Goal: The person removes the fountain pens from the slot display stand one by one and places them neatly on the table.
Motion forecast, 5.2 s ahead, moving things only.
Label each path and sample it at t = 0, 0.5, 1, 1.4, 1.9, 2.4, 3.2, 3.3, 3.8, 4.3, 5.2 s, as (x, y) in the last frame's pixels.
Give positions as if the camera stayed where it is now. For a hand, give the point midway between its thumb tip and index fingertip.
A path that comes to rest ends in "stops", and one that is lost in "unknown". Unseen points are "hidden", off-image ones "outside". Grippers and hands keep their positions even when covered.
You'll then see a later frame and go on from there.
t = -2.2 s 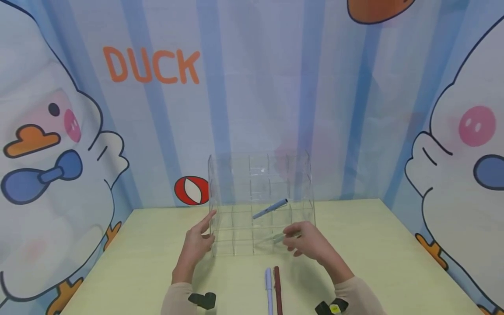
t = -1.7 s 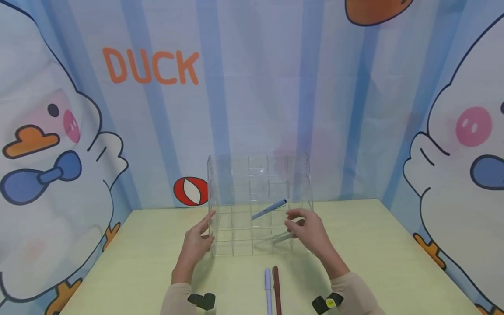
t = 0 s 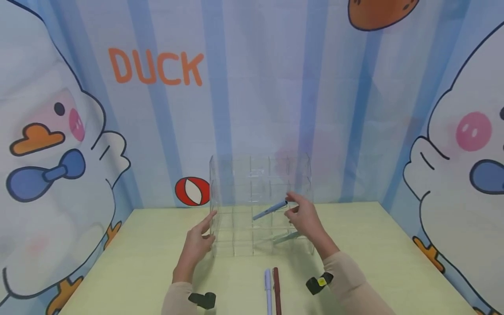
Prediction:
blue fountain pen: (270, 210) (270, 210) (270, 210) (270, 210) (270, 209) (271, 209) (271, 210) (271, 209) (276, 205) (283, 199) (291, 200)
right hand: (283, 198) (278, 202) (276, 201) (276, 201) (277, 201) (277, 200) (277, 203) (277, 203) (279, 198) (287, 191) (298, 187)

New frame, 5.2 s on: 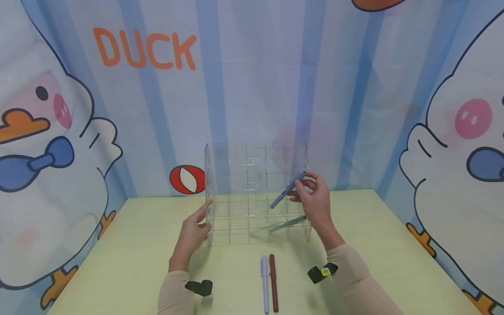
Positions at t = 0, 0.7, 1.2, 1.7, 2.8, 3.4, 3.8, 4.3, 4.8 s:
blue fountain pen: (287, 190) (292, 199) (293, 205) (292, 217) (291, 240) (289, 249) (288, 253) (288, 262) (291, 271)
right hand: (294, 176) (299, 180) (299, 185) (297, 194) (290, 212) (285, 220) (285, 223) (283, 230) (284, 240)

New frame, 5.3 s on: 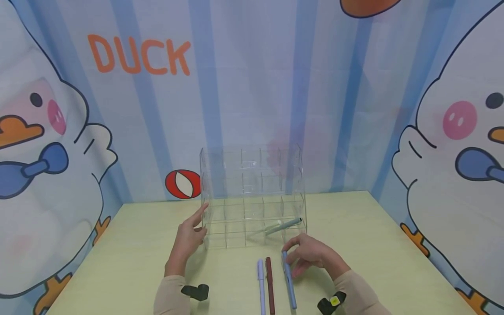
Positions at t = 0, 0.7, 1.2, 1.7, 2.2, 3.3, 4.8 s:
blue fountain pen: (289, 279) (284, 284) (282, 285) (281, 285) stops
right hand: (281, 249) (278, 252) (276, 254) (275, 254) (273, 253) (273, 252) (282, 231)

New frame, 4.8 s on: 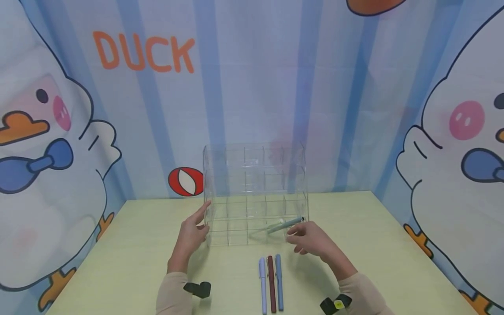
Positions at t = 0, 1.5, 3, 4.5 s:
right hand: (285, 230) (297, 208) (290, 216) (290, 214)

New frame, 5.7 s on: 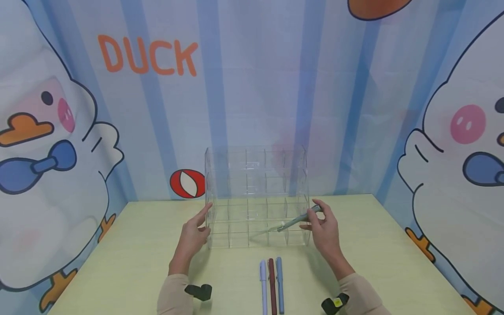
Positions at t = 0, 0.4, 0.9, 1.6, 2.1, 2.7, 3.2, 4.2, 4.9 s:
gray-green fountain pen: (299, 219) (303, 220) (305, 219) (305, 214) (310, 219) (311, 235) (309, 254) (303, 268) (294, 275)
right hand: (306, 201) (309, 200) (309, 197) (309, 194) (309, 195) (304, 209) (298, 225) (291, 240) (287, 249)

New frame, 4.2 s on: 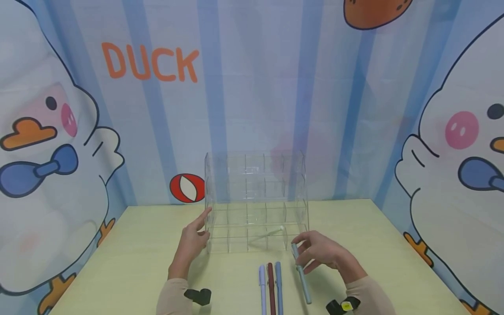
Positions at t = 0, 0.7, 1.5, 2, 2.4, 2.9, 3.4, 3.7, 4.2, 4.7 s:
gray-green fountain pen: (302, 272) (293, 279) (289, 285) stops
right hand: (290, 244) (286, 253) (283, 257) (284, 259) (284, 258) (283, 258) (283, 257) (282, 257) (282, 257) (285, 251)

